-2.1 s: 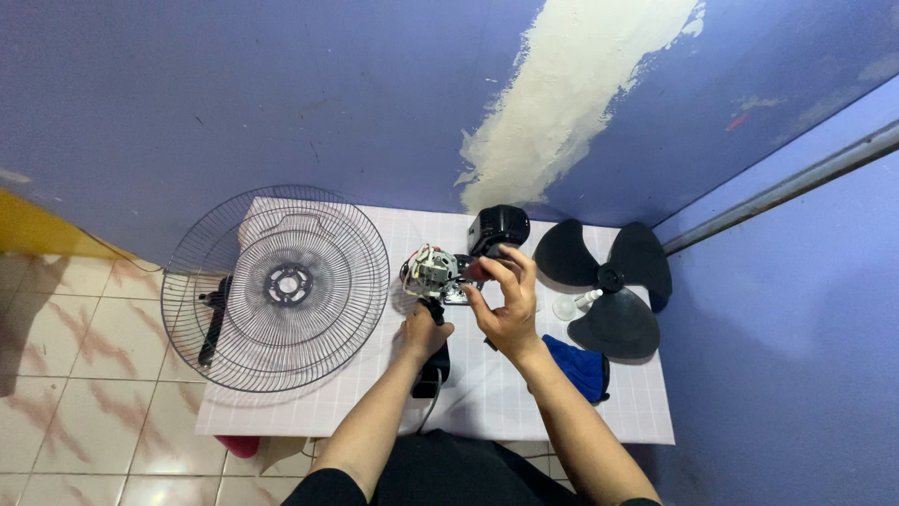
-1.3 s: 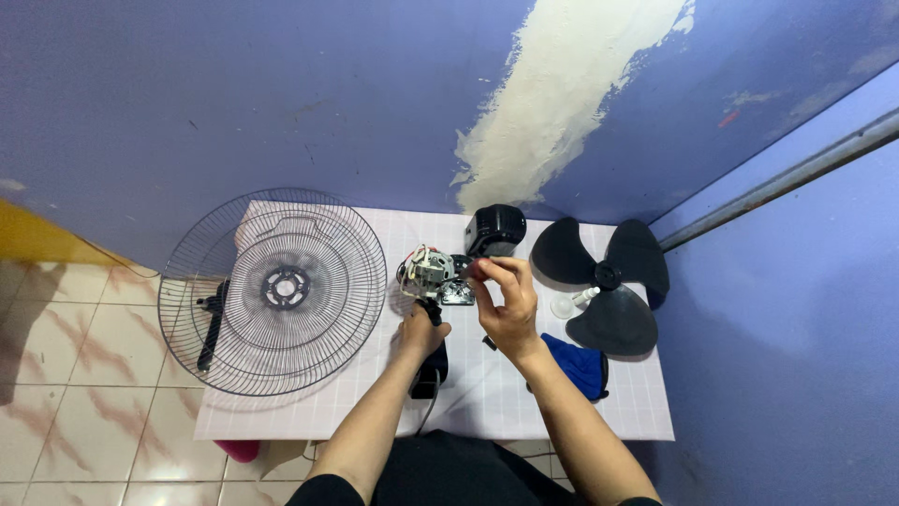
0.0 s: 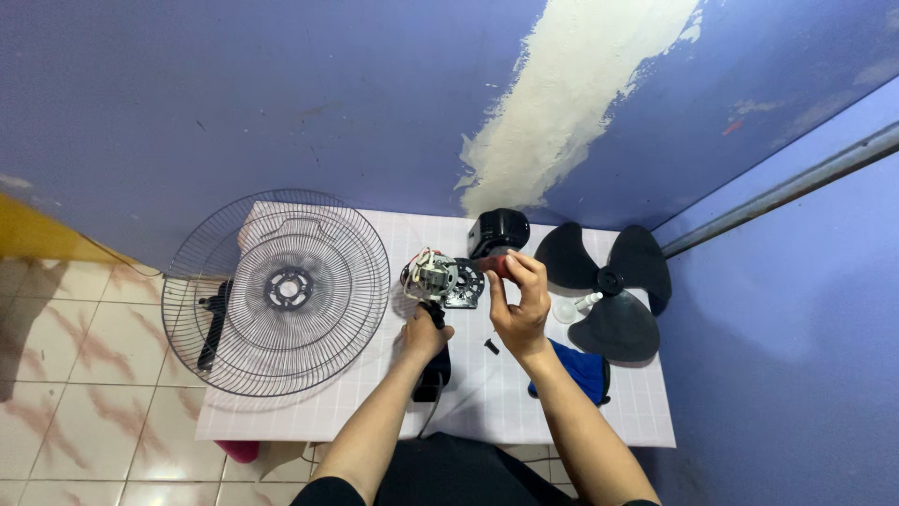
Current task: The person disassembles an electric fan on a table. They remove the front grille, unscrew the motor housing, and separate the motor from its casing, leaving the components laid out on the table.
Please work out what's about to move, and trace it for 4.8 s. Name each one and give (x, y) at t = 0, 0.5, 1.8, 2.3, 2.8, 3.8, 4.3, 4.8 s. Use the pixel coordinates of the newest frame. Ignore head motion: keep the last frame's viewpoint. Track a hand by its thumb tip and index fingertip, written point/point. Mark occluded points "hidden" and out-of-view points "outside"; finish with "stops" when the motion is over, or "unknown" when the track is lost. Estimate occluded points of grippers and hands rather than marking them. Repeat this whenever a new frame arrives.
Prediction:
red-handled screwdriver: (487, 266) (481, 262) (478, 262) (478, 262) (458, 266) (455, 266) (456, 265) (447, 260)
right hand: (490, 271)/(508, 258) (484, 268)/(499, 255) (480, 270)/(496, 256) (479, 269)/(495, 254) (455, 276)/(462, 257) (452, 276)/(458, 260) (445, 279)/(449, 260) (440, 273)/(443, 261)

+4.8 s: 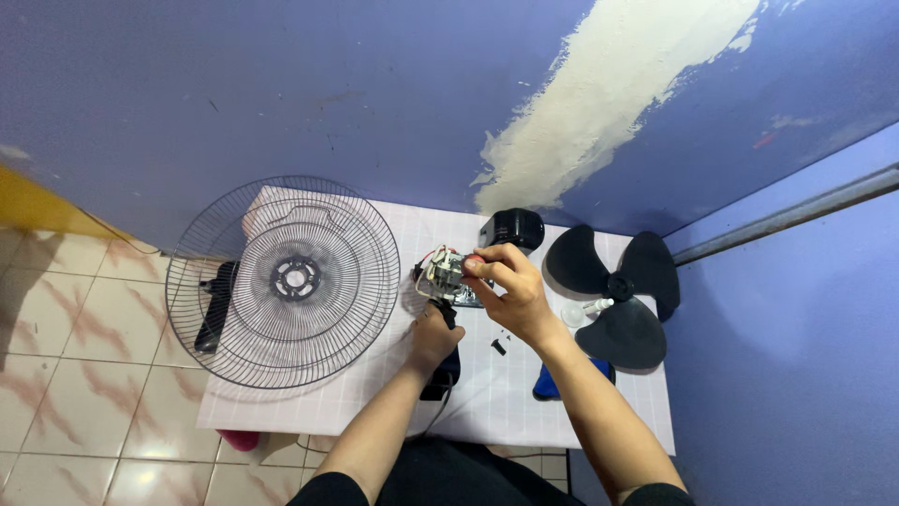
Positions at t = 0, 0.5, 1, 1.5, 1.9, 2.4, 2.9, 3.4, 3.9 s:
red-handled screwdriver: (472, 264) (477, 266) (480, 266) (458, 262) (481, 245) (463, 281) (460, 253) (460, 253) (469, 255)
fan motor with black base: (442, 285) (442, 288) (439, 283) (419, 283) (426, 284) (432, 284) (442, 283) (441, 281) (448, 289)
left hand: (459, 328)/(433, 306) (462, 327)/(433, 308) (451, 300)/(432, 306) (445, 309)/(416, 303) (452, 315)/(431, 307) (461, 314)/(436, 307) (454, 318)/(442, 305) (446, 316)/(425, 298) (447, 283)/(459, 258)
right hand: (464, 277)/(469, 265) (483, 281)/(482, 255) (481, 279)/(485, 253) (473, 278)/(472, 254) (501, 280)/(520, 265) (466, 315)/(467, 309) (443, 283)/(457, 265) stops

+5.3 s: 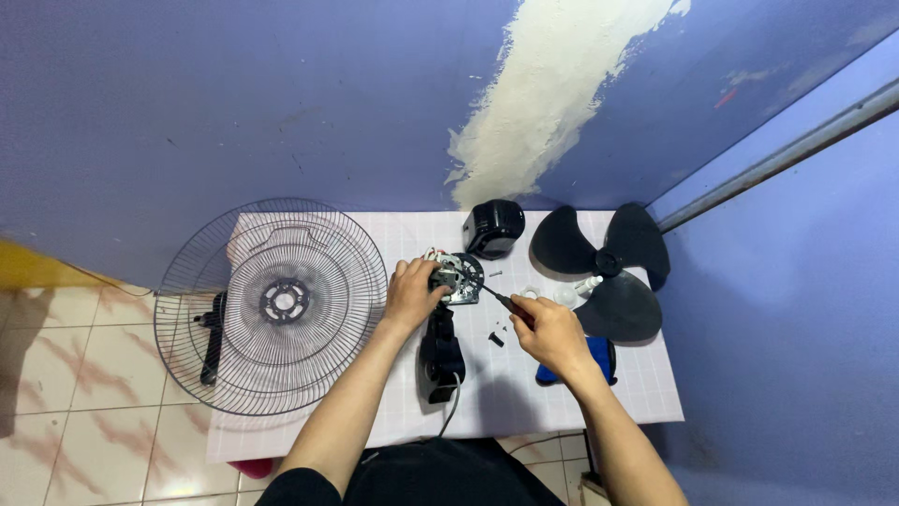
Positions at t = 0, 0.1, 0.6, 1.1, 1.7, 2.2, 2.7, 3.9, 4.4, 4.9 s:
red-handled screwdriver: (499, 298) (499, 298) (497, 297) (487, 277) (468, 266) (465, 264) (464, 262) (466, 259) stops
right hand: (514, 317)/(514, 299) (512, 316)/(512, 299) (510, 315)/(509, 297) (479, 285)/(500, 263) (466, 280)/(474, 271) (466, 282)/(474, 270) (456, 281)/(474, 265) (471, 282)/(469, 268) (462, 266)/(482, 252) (459, 273)/(457, 241)

